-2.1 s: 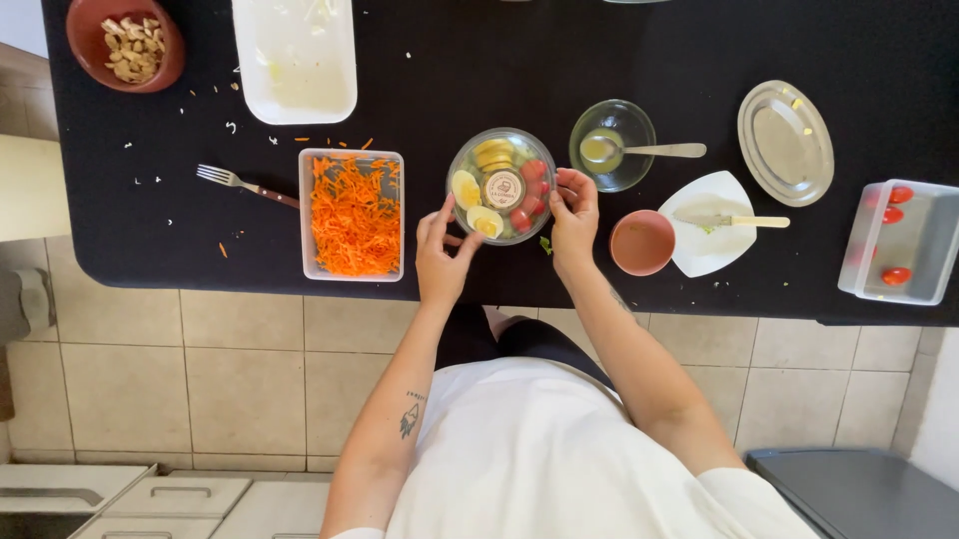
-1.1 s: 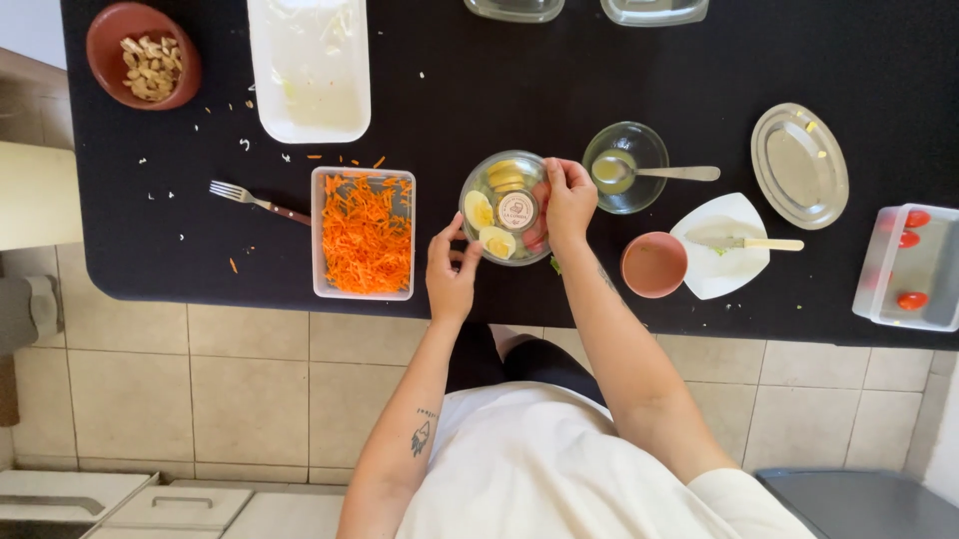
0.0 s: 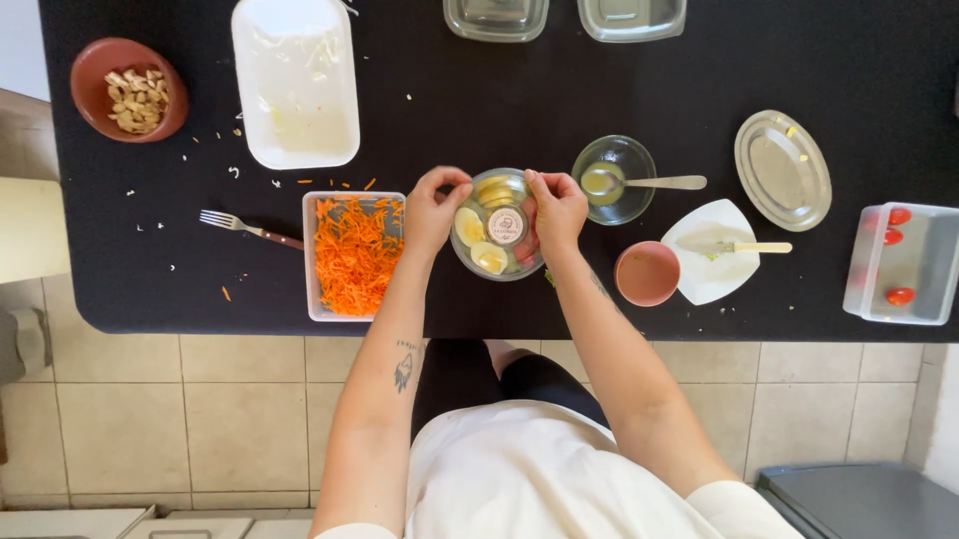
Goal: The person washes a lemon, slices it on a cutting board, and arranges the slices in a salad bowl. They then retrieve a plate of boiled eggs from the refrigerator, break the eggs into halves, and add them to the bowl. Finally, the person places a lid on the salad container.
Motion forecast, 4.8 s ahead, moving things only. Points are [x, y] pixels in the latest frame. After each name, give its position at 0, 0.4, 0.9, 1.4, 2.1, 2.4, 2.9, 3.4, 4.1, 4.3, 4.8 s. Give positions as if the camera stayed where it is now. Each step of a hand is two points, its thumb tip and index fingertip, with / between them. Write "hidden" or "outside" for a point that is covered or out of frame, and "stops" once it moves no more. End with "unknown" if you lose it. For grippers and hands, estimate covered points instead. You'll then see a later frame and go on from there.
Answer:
left hand: [469, 184]/[467, 175] [451, 215]/[461, 198] [452, 219]/[464, 200] [452, 236]/[461, 201] [470, 267]/[463, 206] [471, 269]/[460, 208] [484, 278]/[461, 208] [473, 274]/[460, 211] [459, 255]/[458, 211] [452, 245]/[444, 219] [447, 234]/[447, 226]
right hand: [524, 174]/[531, 179] [531, 176]/[531, 178] [552, 201]/[555, 201] [556, 248]/[555, 251] [540, 272]/[556, 258] [536, 277]/[556, 261] [524, 283]/[554, 263] [525, 283]/[554, 263] [527, 282]/[554, 263] [547, 267]/[556, 259] [564, 243]/[563, 238]

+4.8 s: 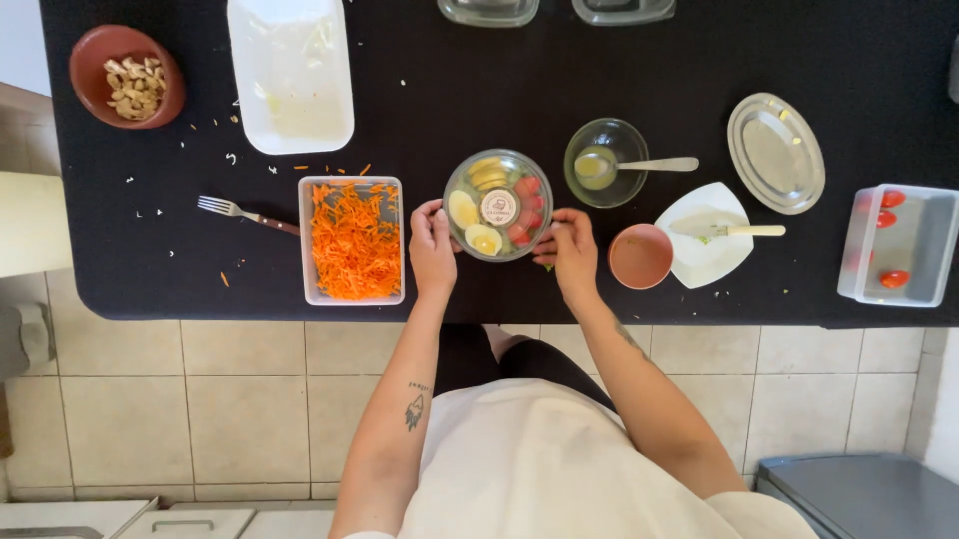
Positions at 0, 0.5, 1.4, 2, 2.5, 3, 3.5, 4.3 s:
left hand: [438, 212]/[439, 204] [440, 204]/[441, 206] [463, 146]/[462, 146] [472, 138]/[472, 142] [441, 211]/[443, 178] [468, 246]/[441, 197] [484, 255]/[440, 196] [475, 248]/[439, 198]
right hand: [554, 220]/[554, 215] [553, 205]/[551, 205] [513, 141]/[515, 137] [510, 132]/[514, 134] [544, 211]/[549, 185] [527, 242]/[552, 206] [512, 253]/[554, 211] [541, 226]/[546, 210]

